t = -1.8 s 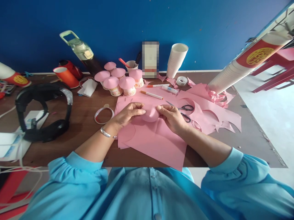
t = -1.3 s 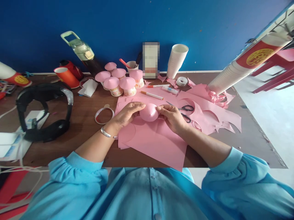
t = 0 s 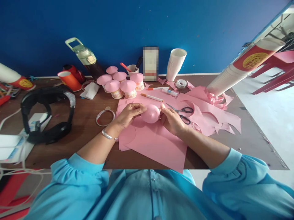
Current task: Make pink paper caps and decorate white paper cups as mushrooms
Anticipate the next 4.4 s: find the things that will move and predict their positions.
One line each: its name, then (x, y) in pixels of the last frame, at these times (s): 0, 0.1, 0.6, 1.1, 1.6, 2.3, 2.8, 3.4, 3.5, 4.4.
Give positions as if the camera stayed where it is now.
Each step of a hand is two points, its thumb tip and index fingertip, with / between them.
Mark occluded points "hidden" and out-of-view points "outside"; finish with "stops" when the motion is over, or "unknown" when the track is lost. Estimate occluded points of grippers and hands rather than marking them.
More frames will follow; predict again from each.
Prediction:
right hand: (159, 106)/(157, 116) (155, 115)/(155, 118) (157, 110)/(158, 116) (159, 108)/(161, 114) (164, 102)/(158, 113) (157, 111)/(159, 118) (153, 120)/(152, 118) (155, 112)/(159, 118) (155, 113)/(160, 119) (162, 102)/(159, 114)

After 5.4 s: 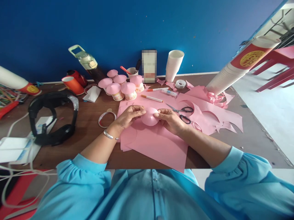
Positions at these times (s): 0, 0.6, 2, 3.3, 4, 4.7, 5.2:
pink paper cap: (150, 117) (151, 117) (123, 117) (120, 117) (115, 119) (110, 119) (110, 119)
left hand: (145, 111)/(142, 114) (146, 112)/(144, 116) (120, 115)/(118, 114) (125, 124)/(123, 110) (117, 123)/(119, 114) (145, 124)/(149, 113) (148, 111)/(151, 101)
right hand: (154, 114)/(158, 118) (153, 120)/(152, 119) (149, 126)/(146, 127) (148, 127)/(146, 128) (148, 128)/(145, 129) (157, 107)/(157, 110) (173, 61)/(171, 64)

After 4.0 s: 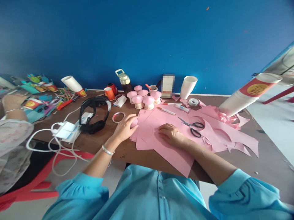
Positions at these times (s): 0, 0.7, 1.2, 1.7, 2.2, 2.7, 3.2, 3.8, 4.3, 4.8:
white paper cup: hidden hidden (186, 82) (185, 82) (186, 81) (205, 71) (155, 113) (153, 118) (160, 127) (160, 127)
left hand: (137, 125)/(139, 118) (158, 131)/(162, 122) (162, 120)/(166, 112) unknown
right hand: (160, 134)/(158, 134) (171, 118)/(170, 120) (188, 83)/(186, 85) (182, 87)/(185, 82) (184, 83)/(186, 79) (223, 65)/(215, 73) (166, 126)/(163, 122) (162, 136)/(161, 138) (163, 159)/(156, 149) (169, 152)/(162, 149)

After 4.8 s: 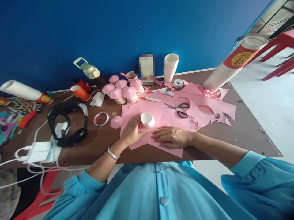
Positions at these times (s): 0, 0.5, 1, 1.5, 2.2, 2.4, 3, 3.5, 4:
white paper cup: (147, 120) (147, 120) (150, 119) (150, 118) (150, 119) (150, 119) (150, 119) (150, 119) (153, 116)
white marker with orange ends: (151, 99) (151, 99) (151, 99) (151, 100) (153, 104) (152, 104) (161, 101) (165, 104) (157, 105)
left hand: (147, 130)/(143, 115) (142, 128)/(143, 110) (152, 128)/(150, 114) (145, 126)/(146, 112) (150, 107)/(150, 106) (150, 108)/(151, 107) (147, 108)/(148, 105) (151, 126)/(153, 107) (155, 122)/(157, 108)
right hand: (160, 145)/(153, 143) (168, 110)/(164, 108) (156, 102)/(152, 100) (161, 99)/(154, 97) (155, 104)/(154, 102) (155, 103)/(153, 105) (167, 94)/(166, 97) (165, 97)/(163, 97) (161, 99)/(156, 96)

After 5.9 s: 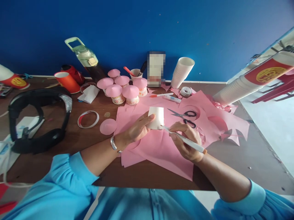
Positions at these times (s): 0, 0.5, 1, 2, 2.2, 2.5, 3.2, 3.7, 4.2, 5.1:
white marker with orange ends: (185, 140) (184, 143) (185, 145) (182, 145) (182, 145) (181, 146) (185, 143) (182, 145) (182, 147) (180, 146)
right hand: (171, 133)/(170, 133) (170, 135)/(169, 135) (171, 136)/(168, 136) (169, 134)/(168, 136) (168, 134)/(167, 136) (168, 134)/(167, 137) (170, 137)/(169, 133) (169, 137)/(167, 137) stops

